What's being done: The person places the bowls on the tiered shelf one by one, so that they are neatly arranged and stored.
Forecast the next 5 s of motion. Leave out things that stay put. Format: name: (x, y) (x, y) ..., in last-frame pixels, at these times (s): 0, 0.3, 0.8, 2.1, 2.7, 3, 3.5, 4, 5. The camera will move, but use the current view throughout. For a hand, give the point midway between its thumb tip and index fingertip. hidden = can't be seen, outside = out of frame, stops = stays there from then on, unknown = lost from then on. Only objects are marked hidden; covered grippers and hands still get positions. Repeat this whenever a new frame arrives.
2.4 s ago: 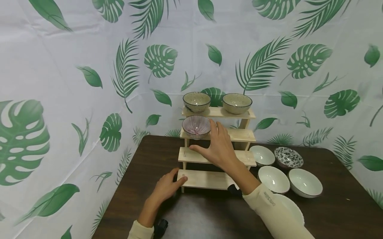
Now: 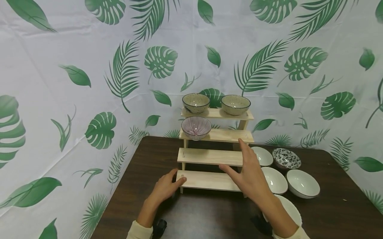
right hand: (231, 151) (239, 153) (248, 156) (258, 168) (261, 177) (263, 182) (270, 189) (273, 197) (274, 204)

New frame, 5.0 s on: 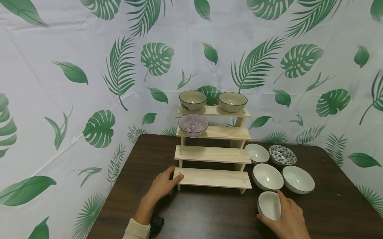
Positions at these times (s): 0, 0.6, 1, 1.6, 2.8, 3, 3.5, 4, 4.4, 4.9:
white bowl with floral pattern outside: (276, 209) (271, 200) (269, 196) (261, 186) (251, 170) (250, 169) (247, 165) (244, 160) (242, 156) (238, 151)
right hand: (270, 201) (266, 195) (262, 192) (254, 182) (247, 166) (245, 164) (242, 161) (240, 156) (238, 152) (235, 148)

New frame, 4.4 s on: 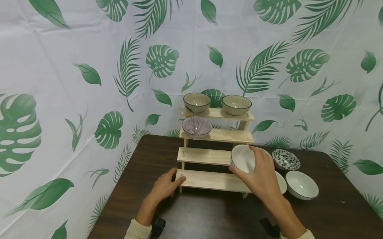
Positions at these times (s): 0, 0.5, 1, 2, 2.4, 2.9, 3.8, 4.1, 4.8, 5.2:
white bowl with floral pattern outside: (247, 160) (242, 155) (241, 152) (239, 146) (239, 143) (238, 141) (235, 136) (235, 134) (234, 130) (233, 130)
right hand: (242, 156) (239, 152) (237, 149) (235, 142) (235, 140) (234, 137) (232, 132) (231, 131) (231, 126) (230, 125)

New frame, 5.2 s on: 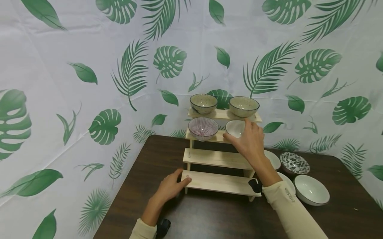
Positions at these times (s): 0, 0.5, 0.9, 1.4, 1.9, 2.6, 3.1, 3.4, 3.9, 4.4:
right hand: (237, 127) (236, 127) (239, 133) (244, 143) (251, 148) (260, 155) (265, 161) (267, 164) (273, 168) (276, 173)

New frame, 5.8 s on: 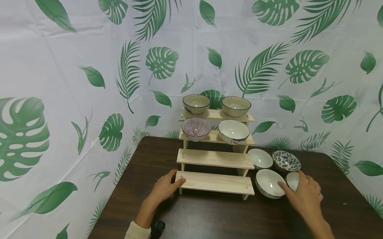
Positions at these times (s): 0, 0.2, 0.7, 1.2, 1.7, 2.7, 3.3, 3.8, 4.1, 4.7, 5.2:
right hand: (292, 175) (296, 175) (301, 177) (303, 176) (302, 177) (301, 181) (303, 183) (305, 183) (308, 183) (307, 181) (303, 178)

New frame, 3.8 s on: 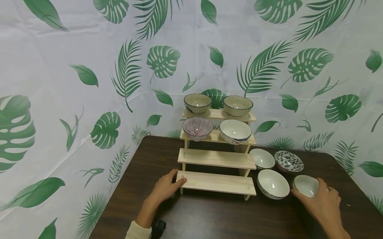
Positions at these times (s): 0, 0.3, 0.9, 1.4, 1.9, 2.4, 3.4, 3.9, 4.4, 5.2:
pale bowl with dark rim: (309, 189) (312, 190) (311, 189) (306, 187) (300, 186) (287, 185) (261, 177) (252, 173) (247, 171) (238, 169)
right hand: (308, 184) (311, 184) (310, 182) (306, 179) (299, 179) (286, 179) (259, 171) (249, 166) (245, 165) (235, 163)

